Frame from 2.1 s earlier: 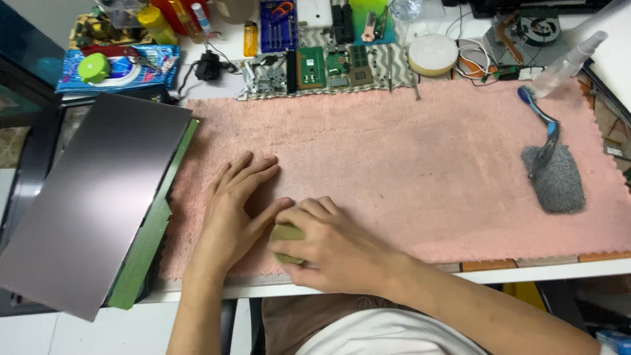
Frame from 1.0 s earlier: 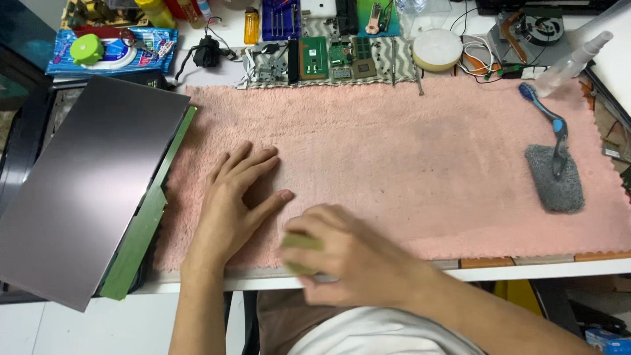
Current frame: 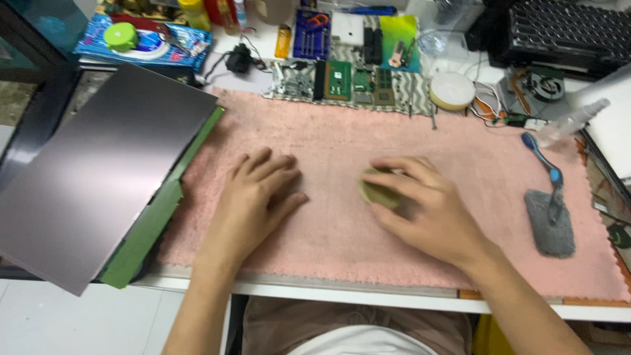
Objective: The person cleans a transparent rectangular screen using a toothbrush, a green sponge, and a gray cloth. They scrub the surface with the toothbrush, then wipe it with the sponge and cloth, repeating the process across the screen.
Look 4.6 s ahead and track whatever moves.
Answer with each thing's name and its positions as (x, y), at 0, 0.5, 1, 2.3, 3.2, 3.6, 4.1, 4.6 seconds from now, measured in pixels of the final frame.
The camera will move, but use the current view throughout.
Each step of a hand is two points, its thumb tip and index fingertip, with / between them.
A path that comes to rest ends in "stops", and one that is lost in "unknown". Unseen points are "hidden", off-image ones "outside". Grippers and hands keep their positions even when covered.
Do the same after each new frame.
round green sponge: (382, 189) (305, 164) (305, 176) (337, 187) (369, 188) (378, 282) (361, 156) (381, 254)
left hand: (306, 199)/(300, 172) (302, 205)/(287, 151) (306, 202)/(295, 153) (304, 192)/(303, 159) (318, 195)/(314, 164) (317, 197)/(311, 164) (342, 196)/(340, 163) (338, 194)/(334, 160)
right hand: (372, 205)/(361, 178) (301, 182)/(290, 165) (304, 194)/(291, 180) (328, 204)/(318, 183) (361, 203)/(348, 187) (364, 304)/(351, 281) (348, 170)/(345, 148) (365, 277)/(361, 245)

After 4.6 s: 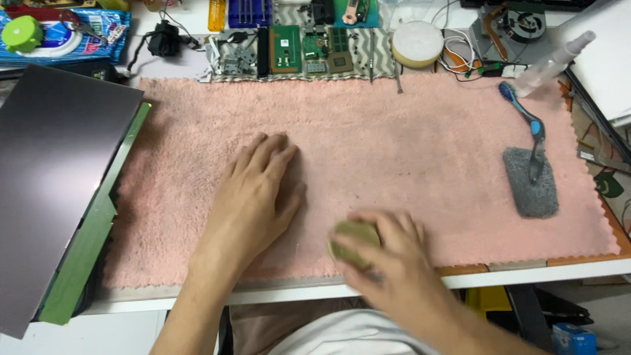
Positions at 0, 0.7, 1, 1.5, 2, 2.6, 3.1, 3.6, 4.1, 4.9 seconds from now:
round green sponge: (354, 244) (391, 208) (405, 181) (429, 198) (441, 133) (442, 224) (467, 168) (286, 123) (246, 133) (265, 145)
left hand: (302, 184)/(294, 146) (330, 170)/(340, 137) (322, 167)/(343, 139) (363, 168)/(372, 143) (369, 193)/(365, 144) (358, 191)/(353, 146) (328, 160)/(323, 155) (223, 193)/(217, 193) (226, 178)/(213, 172) (231, 182)/(208, 173)
right hand: (339, 270)/(331, 238) (375, 231)/(367, 210) (387, 202)/(382, 176) (411, 219)/(409, 190) (417, 150)/(425, 115) (425, 246)/(418, 218) (502, 150)/(476, 122) (294, 158)/(289, 104) (235, 159)/(223, 129) (263, 164)/(249, 154)

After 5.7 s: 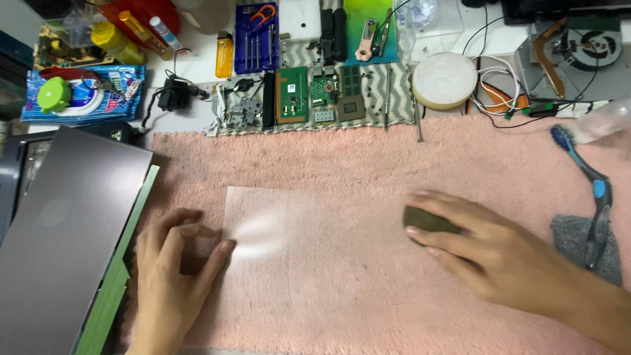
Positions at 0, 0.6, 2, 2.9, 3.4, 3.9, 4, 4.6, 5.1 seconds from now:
round green sponge: (430, 224) (464, 238) (471, 229) (236, 267) (292, 276) (493, 253) (494, 249) (260, 206) (238, 195)
left hand: (228, 248)/(211, 237) (238, 296)/(235, 209) (239, 304)/(231, 202) (243, 321)/(242, 208) (250, 317)/(245, 215) (241, 319)/(242, 214) (239, 323)/(239, 214) (246, 273)/(216, 183) (250, 268)/(207, 174)
right hand: (432, 253)/(406, 234) (463, 271)/(436, 235) (470, 258)/(444, 237) (232, 303)/(217, 287) (297, 314)/(274, 293) (493, 283)/(468, 263) (491, 281)/(465, 248) (256, 228)/(237, 201) (233, 213)/(220, 188)

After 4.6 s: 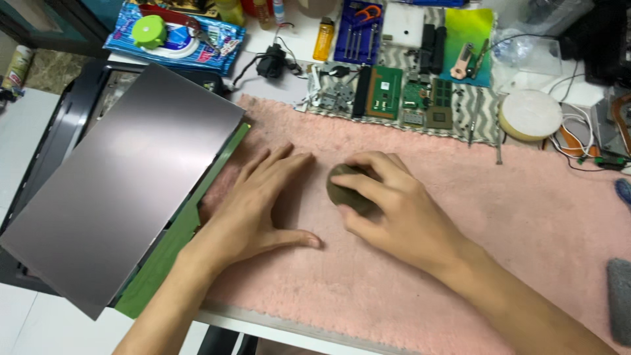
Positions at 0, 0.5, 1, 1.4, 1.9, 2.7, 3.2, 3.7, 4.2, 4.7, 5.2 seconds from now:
round green sponge: (353, 188) (324, 174) (323, 189) (322, 215) (314, 270) (354, 173) (356, 216) (358, 279) (404, 199) (398, 179) (396, 196)
left hand: (319, 250)/(311, 156) (321, 247)/(303, 147) (320, 248)/(316, 158) (324, 217)/(320, 164) (315, 201)/(319, 167) (318, 208)/(327, 168) (319, 209)/(329, 169) (317, 210)/(328, 169) (347, 189)/(323, 173) (373, 199)/(373, 172) (372, 195)/(367, 179)
right hand: (343, 208)/(332, 178) (313, 190)/(306, 163) (312, 208)/(306, 182) (315, 244)/(313, 225) (308, 298)/(296, 271) (341, 186)/(332, 162) (344, 239)/(337, 210) (349, 304)/(336, 277) (384, 214)/(391, 184) (380, 188)/(376, 163) (379, 209)/(381, 184)

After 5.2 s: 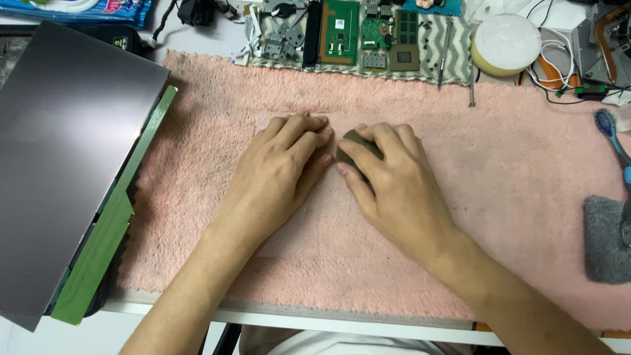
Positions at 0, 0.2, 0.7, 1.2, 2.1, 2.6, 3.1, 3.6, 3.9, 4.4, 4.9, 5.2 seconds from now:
round green sponge: (359, 154) (359, 180) (363, 253) (400, 129) (410, 260) (439, 138) (438, 146) (466, 251) (476, 138) (487, 277) (540, 150) (539, 151)
left hand: (331, 156)/(325, 138) (329, 156)/(324, 138) (331, 158)/(329, 137) (358, 158)/(372, 131) (370, 149)/(375, 123) (389, 172)/(414, 128) (407, 162)/(413, 127) (410, 164)/(413, 125) (414, 165)/(415, 127) (409, 163)/(414, 128) (426, 140)/(415, 94) (427, 138)/(412, 91)
right hand: (341, 171)/(341, 143) (340, 193)/(338, 169) (339, 279)/(341, 241) (376, 138)/(392, 107) (378, 274)/(394, 236) (459, 172)/(421, 142) (415, 160)/(417, 124) (438, 263)/(444, 229) (450, 143)/(462, 115) (462, 295)/(464, 261) (515, 150)/(529, 124) (513, 156)/(530, 124)

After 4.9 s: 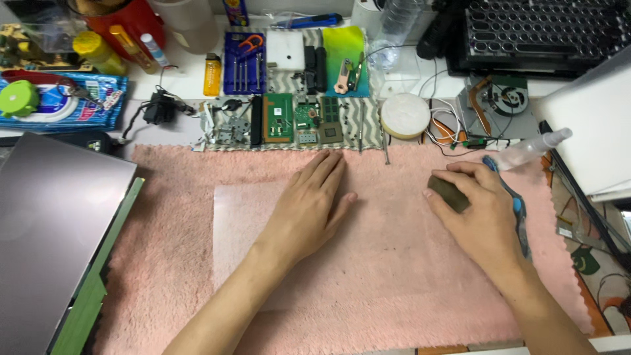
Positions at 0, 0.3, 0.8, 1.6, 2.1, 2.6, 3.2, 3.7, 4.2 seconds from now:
round green sponge: (450, 191) (450, 192) (443, 167) stops
transparent rectangular screen sheet: (335, 242) (335, 242) (335, 242) (331, 242) (336, 251) (345, 249) (338, 251) (308, 248) hidden
gray cloth: (509, 265) (509, 265) (509, 265) (509, 265) (509, 265) (509, 265) (509, 265) (509, 265) (584, 280)
left hand: (355, 196)/(342, 158) (356, 195)/(340, 156) (209, 227)/(206, 215) (210, 270)/(220, 253) (217, 271)/(223, 248) (225, 263)/(229, 239) (229, 258)/(236, 238) (187, 251)/(196, 230) unknown
right hand: (431, 194)/(436, 172) (430, 198)/(437, 172) (441, 191)/(436, 171) (440, 214)/(436, 184) (478, 233)/(465, 187) (474, 238)/(476, 196) (355, 332)/(373, 322) (521, 265)/(538, 248) (555, 296)/(555, 285)

